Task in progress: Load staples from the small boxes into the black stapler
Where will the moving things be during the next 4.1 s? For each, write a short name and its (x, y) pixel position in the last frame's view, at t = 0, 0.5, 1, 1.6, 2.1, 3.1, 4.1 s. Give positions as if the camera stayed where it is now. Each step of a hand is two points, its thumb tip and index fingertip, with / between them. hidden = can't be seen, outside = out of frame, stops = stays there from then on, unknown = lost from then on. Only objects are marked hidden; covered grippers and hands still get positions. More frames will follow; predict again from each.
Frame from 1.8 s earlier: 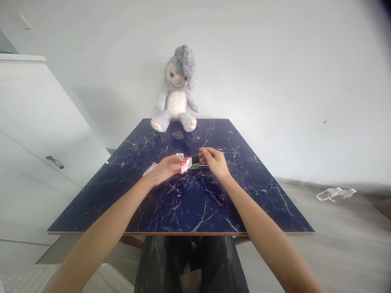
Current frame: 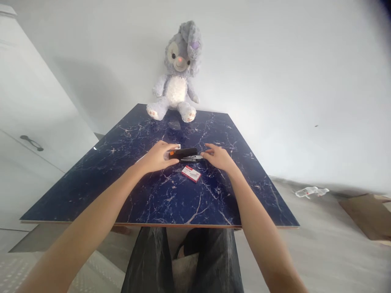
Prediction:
black stapler with orange button: (185, 154) (185, 156) (184, 153) (198, 161) (198, 161) hidden hidden
red and white staple box: (191, 173) (191, 173) (191, 173) (220, 197) (204, 194) (197, 151) (195, 150)
red and white staple box: (143, 160) (143, 160) (143, 160) (143, 160) (156, 146) (181, 157) (183, 165)
red and white staple box: (164, 160) (164, 160) (164, 160) (164, 160) (164, 160) (174, 165) (182, 161)
left hand: (178, 161)/(180, 147) (175, 162)/(181, 148) (178, 163)/(177, 135) (153, 166)/(158, 148) (163, 156)/(166, 145) (181, 171)/(187, 156) (186, 174)/(187, 154)
right hand: (205, 154)/(205, 146) (206, 147)/(213, 143) (196, 147)/(194, 147) (213, 191)/(208, 179) (203, 207)/(195, 180) (191, 158)/(197, 151) (190, 156)/(196, 147)

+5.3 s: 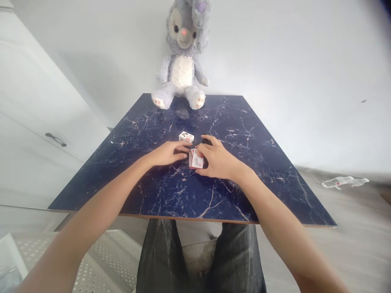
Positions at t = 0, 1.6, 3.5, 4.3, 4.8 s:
black stapler with orange button: hidden (206, 153) hidden (269, 139) (300, 159)
red and white staple box: (196, 159) (201, 154) (201, 170) (266, 149) (263, 152)
small white printed box: (186, 138) (186, 138) (196, 151) (257, 136) (258, 141)
left hand: (186, 157)/(193, 144) (197, 165)/(198, 136) (207, 173)/(198, 147) (267, 160)/(247, 134) (212, 114)/(199, 106)
right hand: (197, 171)/(198, 160) (204, 142)/(207, 153) unknown

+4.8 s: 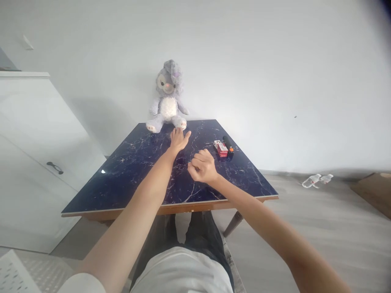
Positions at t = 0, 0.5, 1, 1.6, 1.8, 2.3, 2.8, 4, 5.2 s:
black stapler with orange button: (228, 146) (226, 146) (225, 144) (189, 144) (172, 145) (150, 137) (149, 138) (145, 136) (142, 136)
red and white staple box: (222, 151) (222, 151) (220, 150) (183, 152) (168, 152) (147, 152) (143, 150) (141, 149) (138, 145)
small white printed box: (218, 144) (218, 144) (216, 144) (182, 144) (166, 144) (147, 142) (145, 140) (146, 136) (143, 134)
left hand: (189, 131)/(181, 127) (187, 130)/(180, 119) (189, 134)/(187, 123) (165, 141)/(163, 134) (167, 158)/(159, 144) (153, 158)/(144, 143) (150, 156)/(144, 142) (141, 152)/(143, 145) (135, 146)/(134, 146)
right hand: (191, 161)/(199, 169) (231, 134)/(230, 140) (222, 141)/(224, 146) (187, 142)/(189, 145) (173, 143)/(175, 148) (158, 146)/(156, 148) (159, 149)/(153, 147) (151, 151)/(154, 146) (163, 144)/(159, 146)

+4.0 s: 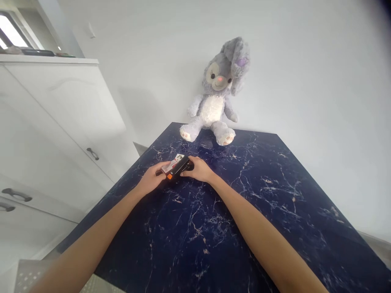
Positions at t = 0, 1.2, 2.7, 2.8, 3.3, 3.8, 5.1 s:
black stapler with orange button: (178, 169) (173, 169) (168, 169) stops
red and white staple box: (169, 168) (165, 161) (161, 158) (161, 157) (165, 157) (170, 164) (166, 164)
left hand: (167, 174)/(172, 163) (161, 164)/(161, 162) (153, 161)/(155, 156) (154, 161)/(155, 156) (158, 161)/(159, 157) (162, 164)/(162, 161) (159, 164)/(160, 160)
right hand: (181, 175)/(186, 166) (198, 166)/(192, 166) (207, 153)/(209, 148) (207, 153)/(209, 147) (204, 153)/(203, 152) (183, 160)/(178, 159) (182, 162)/(177, 159)

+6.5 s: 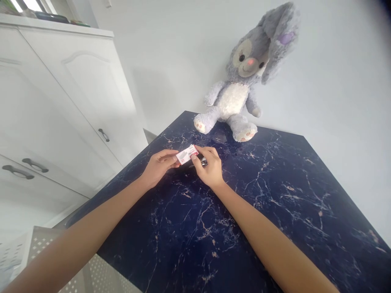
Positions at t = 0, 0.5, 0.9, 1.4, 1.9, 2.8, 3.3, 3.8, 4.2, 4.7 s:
red and white staple box: (186, 155) (180, 159) (165, 152) (165, 153) (165, 153) (165, 153) (167, 156) (165, 158) (160, 155) (160, 155)
left hand: (177, 157)/(178, 153) (174, 155)/(178, 144) (162, 150)/(164, 142) (178, 162)/(180, 152) (183, 170)/(186, 158) (182, 170)/(186, 158) (169, 162)/(174, 150) (170, 159)/(175, 155) (177, 162)/(183, 161) (171, 158)/(177, 159)
right hand: (194, 155)/(193, 147) (189, 164)/(186, 151) (204, 150)/(204, 143) (204, 150)/(205, 145) (204, 151)/(201, 146) (192, 162)/(195, 149) (204, 160)/(198, 148) (202, 161)/(197, 148) (201, 162)/(197, 148) (198, 164)/(194, 150)

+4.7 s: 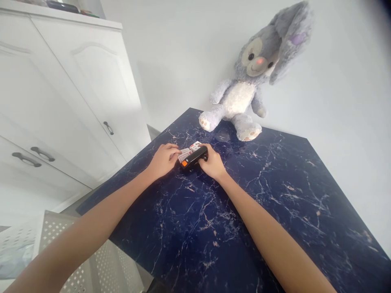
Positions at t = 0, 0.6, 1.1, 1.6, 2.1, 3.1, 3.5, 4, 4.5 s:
left hand: (176, 153)/(182, 154) (177, 152)/(179, 151) (188, 165)/(188, 159) (186, 159)/(187, 157) (183, 156)/(184, 154) (188, 166)/(186, 162) (187, 164)/(188, 161) (186, 165)/(187, 161) (184, 165)/(185, 163)
right hand: (202, 160)/(198, 147) (205, 158)/(200, 149) (208, 157)/(207, 151) (206, 154)/(206, 146) (204, 156)/(203, 147) (205, 156)/(203, 149) (209, 155)/(205, 146) (208, 154)/(204, 153) (206, 155)/(204, 151)

